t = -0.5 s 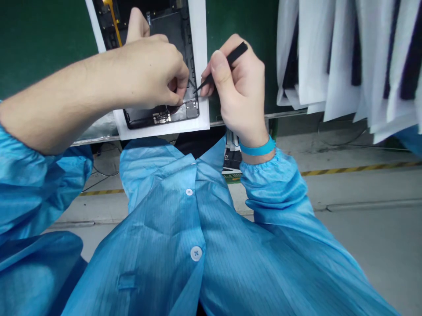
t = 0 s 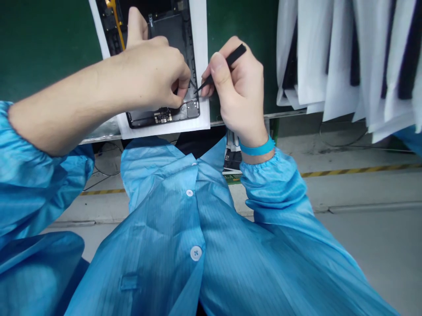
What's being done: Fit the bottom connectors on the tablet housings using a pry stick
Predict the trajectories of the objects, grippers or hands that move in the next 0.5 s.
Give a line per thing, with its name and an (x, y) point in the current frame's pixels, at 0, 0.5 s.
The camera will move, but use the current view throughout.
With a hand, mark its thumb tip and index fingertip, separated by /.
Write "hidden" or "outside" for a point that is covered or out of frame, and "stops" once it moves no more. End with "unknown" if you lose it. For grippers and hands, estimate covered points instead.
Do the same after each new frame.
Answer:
black pry stick: (220, 68) (237, 58)
right hand: (214, 53)/(211, 78) (250, 39)/(221, 72)

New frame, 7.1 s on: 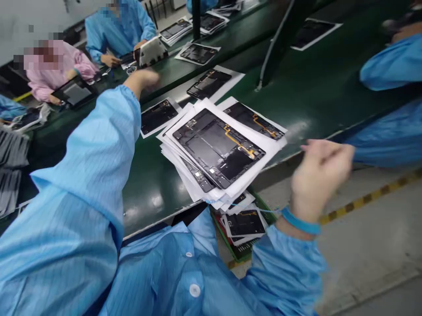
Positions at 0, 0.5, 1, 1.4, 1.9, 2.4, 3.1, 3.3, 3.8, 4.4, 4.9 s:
black pry stick: hidden hidden hidden (154, 185) (162, 188) (155, 191) (153, 197) (150, 196) (151, 196) (152, 195) (155, 202)
black tablet housing on white sheet: (157, 117) (157, 117) (146, 121) (133, 127) (136, 189) (141, 187) (147, 184) (149, 184) (145, 186) (141, 184) (143, 182)
left hand: (169, 87)/(162, 88) (139, 117)/(136, 115) unknown
right hand: (312, 141)/(308, 152) (138, 212)/(148, 214) (148, 192)/(151, 199) (147, 179)/(152, 184) (153, 181)/(162, 183) (151, 187)/(157, 193) (149, 195)/(155, 197) (145, 193)/(153, 196) (148, 192)/(154, 196) (146, 195)/(153, 198) (150, 200)/(155, 204)

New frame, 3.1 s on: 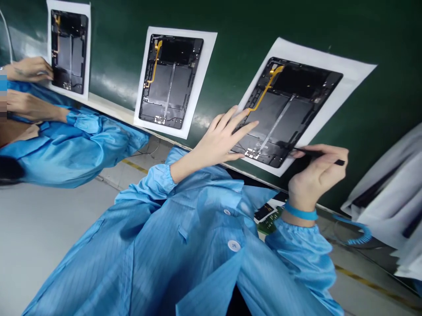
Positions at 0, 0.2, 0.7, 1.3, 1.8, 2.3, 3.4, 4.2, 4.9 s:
black pry stick: (318, 155) (318, 151) (318, 151) (319, 151) (306, 162) (314, 160) (315, 160) (304, 163) (301, 163)
black tablet housing on white sheet: (285, 112) (286, 113) (283, 112) (280, 104) (284, 103) (283, 105) (283, 108) (280, 111) (277, 113)
left hand: (236, 151)/(255, 123) (238, 153)/(254, 121) (240, 150)/(258, 120) (259, 161)/(265, 160) (253, 162)/(264, 157) (245, 162)/(262, 158) (254, 166)/(269, 157) (245, 158)/(267, 157) (254, 159)/(257, 155)
right hand: (340, 154)/(303, 151) (338, 147)/(305, 148) (344, 148)/(307, 150) (321, 146)/(299, 149) (309, 156)/(290, 159) (320, 155)/(296, 157) (322, 155)/(297, 157) (304, 159)/(284, 158) (303, 160)/(281, 158)

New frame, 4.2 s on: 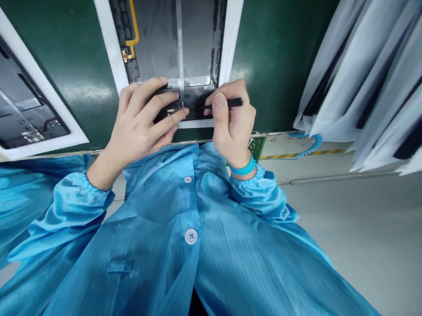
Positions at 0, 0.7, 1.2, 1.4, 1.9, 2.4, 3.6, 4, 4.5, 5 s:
black pry stick: (222, 104) (218, 107) (211, 107) (212, 108) (210, 108) (208, 108) (222, 93) (237, 82) (235, 87) (231, 92)
black tablet housing on white sheet: (174, 35) (176, 43) (174, 44) (174, 41) (171, 33) (172, 34) (171, 38) (172, 36) stops
left hand: (170, 128)/(190, 114) (179, 125)/(184, 115) (182, 121)/(185, 112) (180, 121)/(184, 112) (174, 127)/(187, 115) (175, 124)/(186, 116) (173, 123)/(185, 112) (173, 123)/(187, 115) (181, 120)/(196, 105) (183, 122)/(199, 107)
right hand: (216, 102)/(204, 107) (213, 104)/(200, 109) (209, 103)/(196, 112) (209, 104)/(199, 112) (208, 104)/(196, 109) (204, 104)/(195, 111) (218, 86)/(206, 100) (238, 72)/(221, 93) (236, 77)/(219, 97) (230, 82)/(216, 104)

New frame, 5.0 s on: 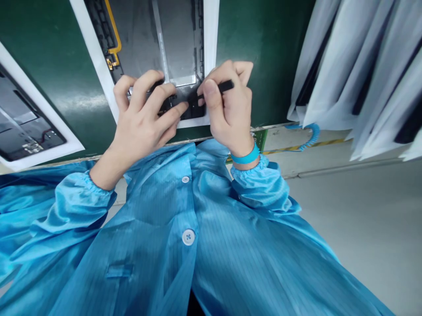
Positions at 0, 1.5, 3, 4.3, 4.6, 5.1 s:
black pry stick: (214, 90) (218, 87) (209, 95) (208, 94) (204, 101) (201, 103)
left hand: (174, 123)/(189, 108) (173, 127)/(186, 109) (174, 121)/(183, 107) (175, 122)/(184, 106) (174, 131)/(184, 107) (169, 133)/(182, 114)
right hand: (211, 81)/(202, 103) (216, 78)/(208, 99) (197, 93)/(195, 105) (200, 90)/(198, 107) (193, 99)/(193, 111) (192, 102)/(194, 111)

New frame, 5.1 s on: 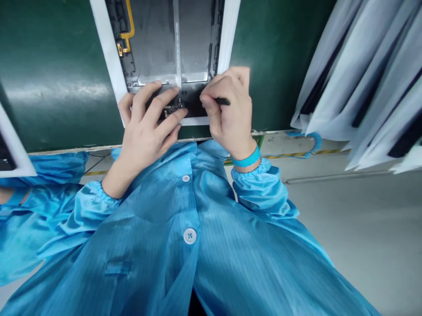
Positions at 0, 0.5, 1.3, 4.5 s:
black pry stick: (214, 100) (213, 96) (239, 79) hidden
left hand: (175, 129)/(189, 111) (174, 121)/(186, 114) (120, 28)/(121, 54) (68, 91)/(44, 81)
right hand: (205, 98)/(204, 109) (207, 94)/(198, 107) (258, 56)/(219, 89) unknown

